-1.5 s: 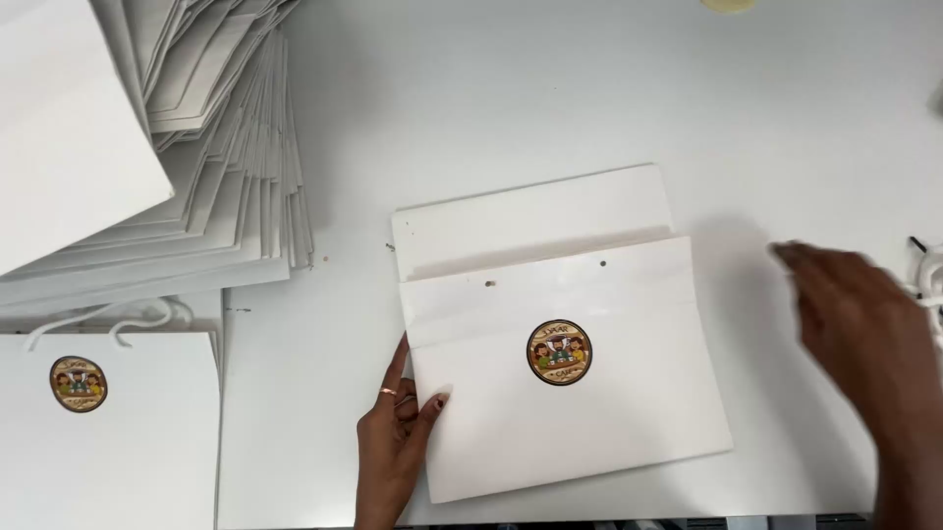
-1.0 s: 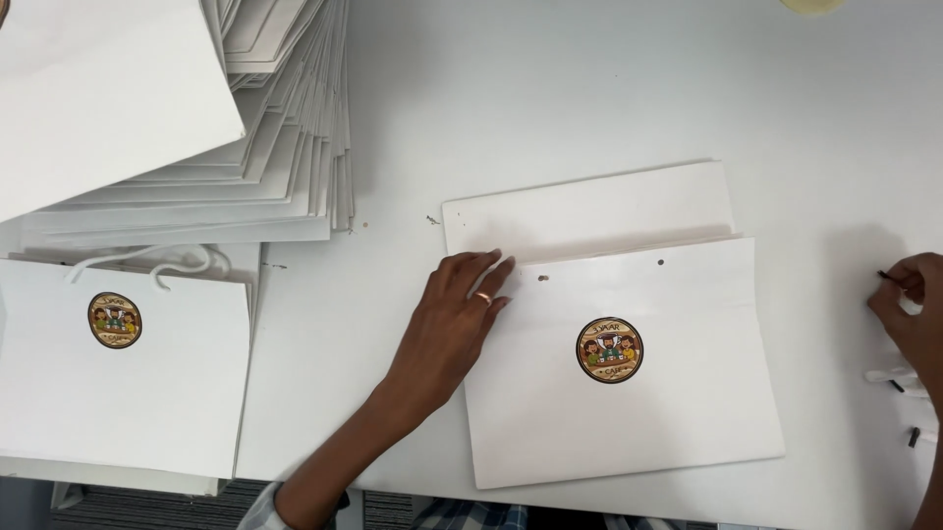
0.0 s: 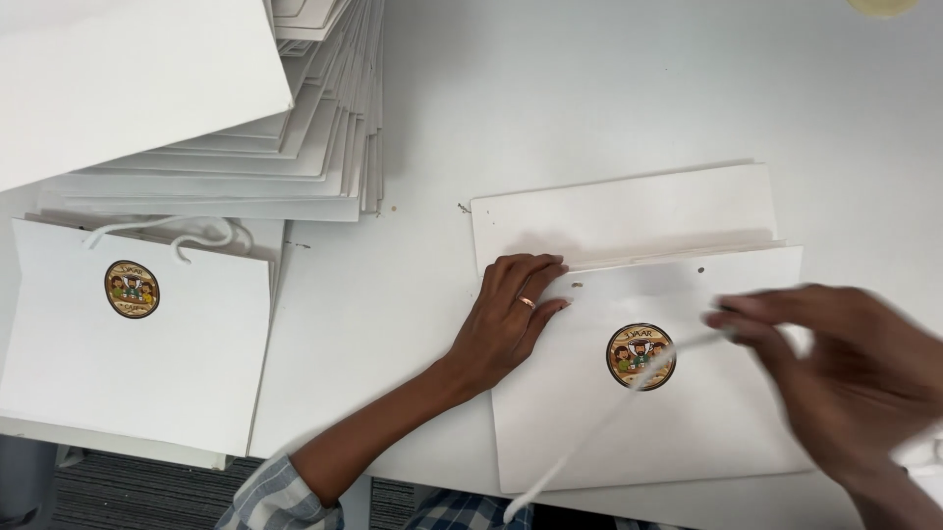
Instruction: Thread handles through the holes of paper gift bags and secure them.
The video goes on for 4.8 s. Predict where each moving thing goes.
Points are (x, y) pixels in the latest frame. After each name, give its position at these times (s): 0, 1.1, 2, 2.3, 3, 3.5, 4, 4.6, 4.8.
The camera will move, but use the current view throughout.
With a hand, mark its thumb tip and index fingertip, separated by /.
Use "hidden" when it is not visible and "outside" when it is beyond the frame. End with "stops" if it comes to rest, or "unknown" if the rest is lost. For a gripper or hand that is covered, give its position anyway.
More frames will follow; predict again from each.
white paper gift bag with round logo: (638, 330) (634, 320) (639, 335) (634, 340) (629, 351) (604, 326) stops
white cord handle with black tips: (607, 415) (544, 404) (555, 422) (559, 431) (568, 419) (554, 368) (641, 373) (641, 361) (644, 345)
left hand: (564, 305)/(562, 268) (548, 343)/(558, 333) (542, 338)/(566, 333) (533, 334)/(555, 331) (551, 327)/(540, 322) (526, 271)/(519, 267) (532, 268)/(519, 269) (665, 277)/(651, 254) (669, 303)/(674, 279)
right hand: (744, 317)/(752, 304) (589, 339)/(609, 323) (575, 353)/(585, 338) (569, 363)/(583, 338) (597, 330)/(607, 317) (533, 468)/(502, 441) (664, 444)/(663, 411) (621, 430)/(632, 418) (657, 394)/(671, 383)

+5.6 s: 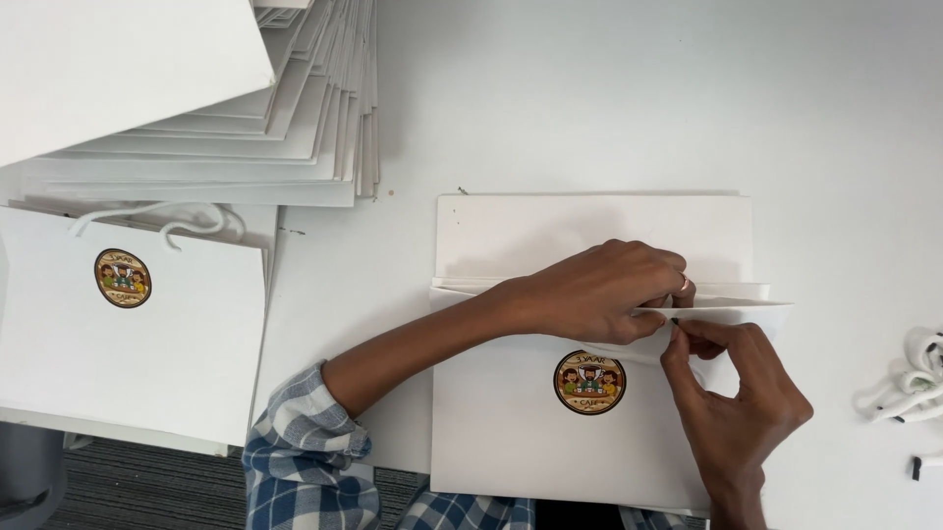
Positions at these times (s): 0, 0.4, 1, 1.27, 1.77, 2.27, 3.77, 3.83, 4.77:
white cord handle with black tips: (626, 355) (615, 356) (625, 359) (636, 356) (678, 348) (659, 343) stops
white cord handle with black tips: hidden hidden hidden hidden hidden outside (815, 324) (816, 325) (587, 312)
left hand: (652, 327)/(664, 316) (640, 313)/(664, 319) (633, 297)/(646, 300) (646, 305)/(633, 304) (646, 313)/(619, 296) (633, 275)/(634, 260) (545, 351)/(553, 334) (561, 363)/(571, 343) (425, 208)/(461, 165)
right hand: (678, 329)/(694, 326) (665, 331)/(701, 299) (663, 331)/(691, 314) (679, 329)/(710, 311) (745, 327)/(764, 336) (899, 468)/(909, 492) (728, 325)/(734, 317) (727, 326)/(737, 320) (744, 419)/(738, 404)

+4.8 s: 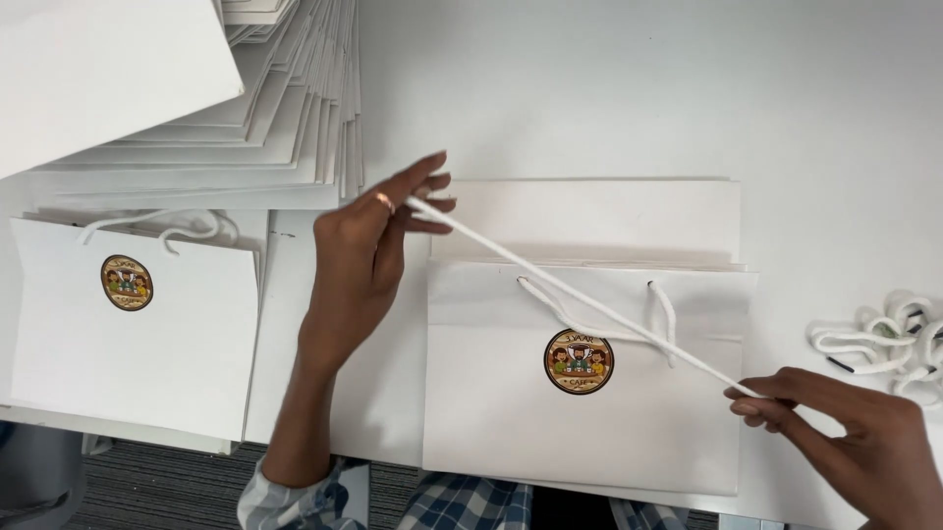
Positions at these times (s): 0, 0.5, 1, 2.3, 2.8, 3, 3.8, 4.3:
white paper gift bag with round logo: (582, 331) (581, 327) (588, 328) (572, 330) (575, 317) stops
white cord handle with black tips: (582, 297) (735, 272) (881, 248) (681, 230) (655, 287) (658, 290) (651, 260) (651, 271)
left hand: (407, 198)/(440, 152) (590, 289)/(603, 242) (606, 319)/(647, 285) (640, 365)/(625, 361) (644, 372)/(617, 376) (644, 371)/(618, 374) (643, 373)/(614, 371) (641, 365)/(614, 367)

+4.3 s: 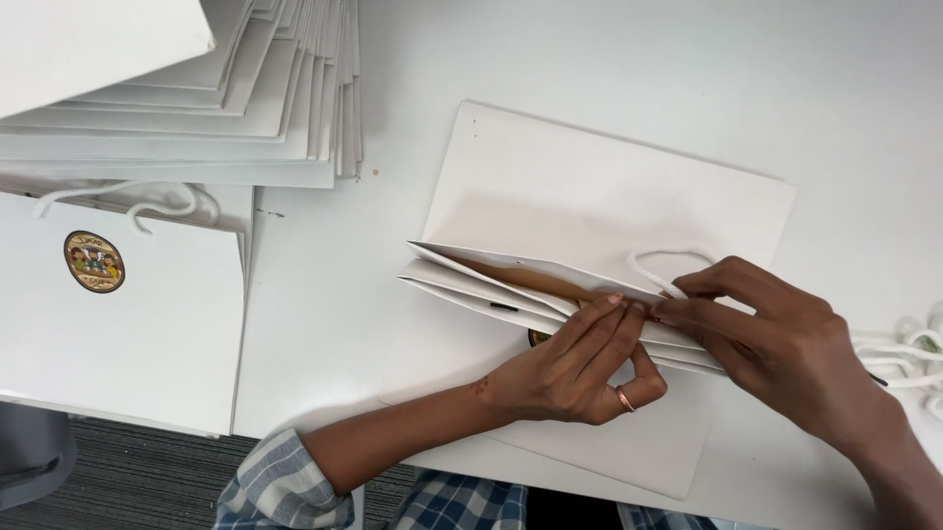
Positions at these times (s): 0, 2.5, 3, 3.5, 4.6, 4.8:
white paper gift bag with round logo: (586, 302) (603, 312) (605, 315) (595, 316) (634, 330) (646, 333)
white cord handle with black tips: (670, 253) (836, 270) (827, 267) (811, 262) (773, 304) (654, 280)
left hand: (658, 359)/(628, 359) (648, 417)/(633, 387) (663, 381)/(652, 386) (659, 382)/(659, 380) (533, 315)/(547, 298) (559, 304)/(568, 294)
right hand: (692, 334)/(671, 301) (885, 232)/(873, 243) unknown

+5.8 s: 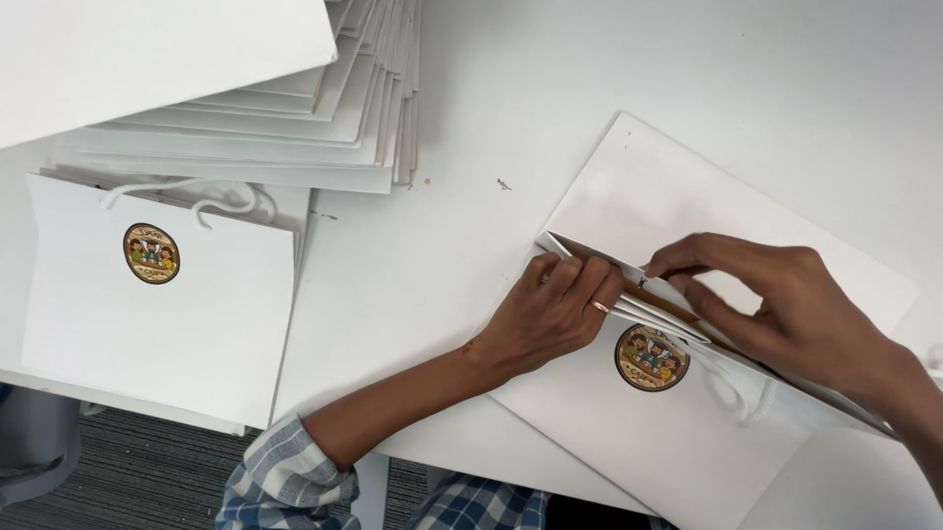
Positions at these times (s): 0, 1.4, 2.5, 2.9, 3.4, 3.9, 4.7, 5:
white paper gift bag with round logo: (678, 324) (677, 327) (631, 347) (631, 347) (626, 345) (625, 349) stops
white cord handle with black tips: (732, 406) (732, 406) (732, 406) (732, 406) (667, 369) (600, 343) (827, 157) (701, 185)
white cord handle with black tips: (715, 283) (669, 262) (674, 176) (674, 176) (674, 176) (674, 176) (674, 176) (690, 182)
left hand: (599, 287)/(601, 270) (601, 287)/(612, 269) (593, 264)/(586, 240) (591, 264)/(582, 235) (587, 261)/(588, 239) (577, 262)/(603, 239) stops
right hand: (675, 295)/(657, 275) (676, 260)/(673, 269) (775, 294)/(756, 271) (758, 307)/(730, 294) (678, 366)/(686, 328) (891, 289)/(905, 286) (801, 208)/(816, 182) (694, 194)/(686, 146)

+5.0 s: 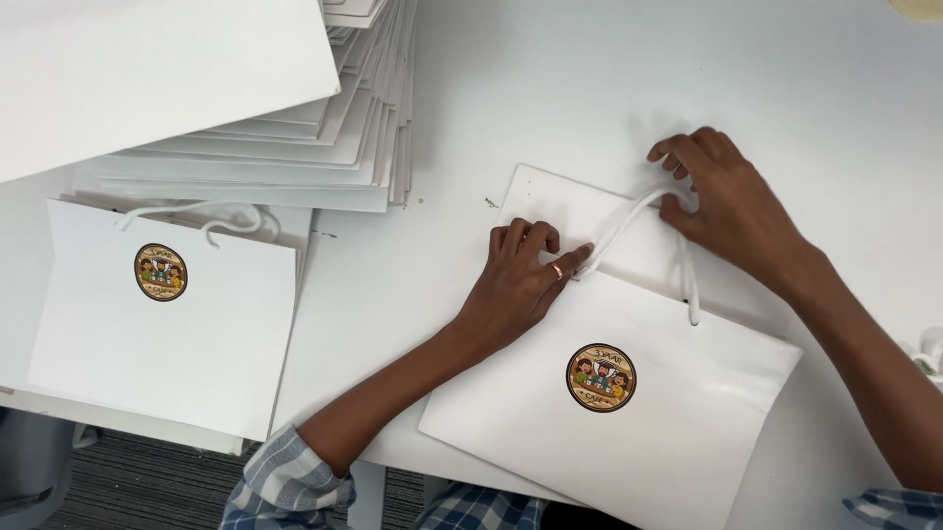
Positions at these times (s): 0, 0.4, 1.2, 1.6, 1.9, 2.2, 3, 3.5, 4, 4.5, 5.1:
white paper gift bag with round logo: (610, 350) (614, 345) (640, 361) (658, 322) (693, 225) (438, 26) outside stops
white cord handle with black tips: (670, 191) (709, 146) (744, 192) (744, 192) (744, 192) (744, 192) (744, 192) (744, 192) (744, 192) hidden hidden
white cord handle with black tips: (663, 191) (705, 148) outside outside outside outside outside outside outside hidden hidden
white paper gift bag with round logo: hidden hidden hidden hidden hidden hidden hidden hidden hidden (656, 206) (578, 264)
left hand: (564, 275)/(588, 248) (562, 276)/(587, 245) (491, 335)/(442, 291) (506, 385)/(481, 347) (485, 408)/(432, 311) (207, 309)/(128, 229) (356, 294)/(373, 291) (531, 351)/(549, 358) (551, 343)/(571, 353) (513, 327)/(505, 303) (600, 375)/(570, 309)
right hand: (670, 205)/(660, 161) (710, 154)/(700, 125) (805, 452)/(806, 449) (783, 388)/(816, 394) (783, 293)/(818, 264) (676, 135)/(701, 62) (576, 254)/(551, 237) outside unknown

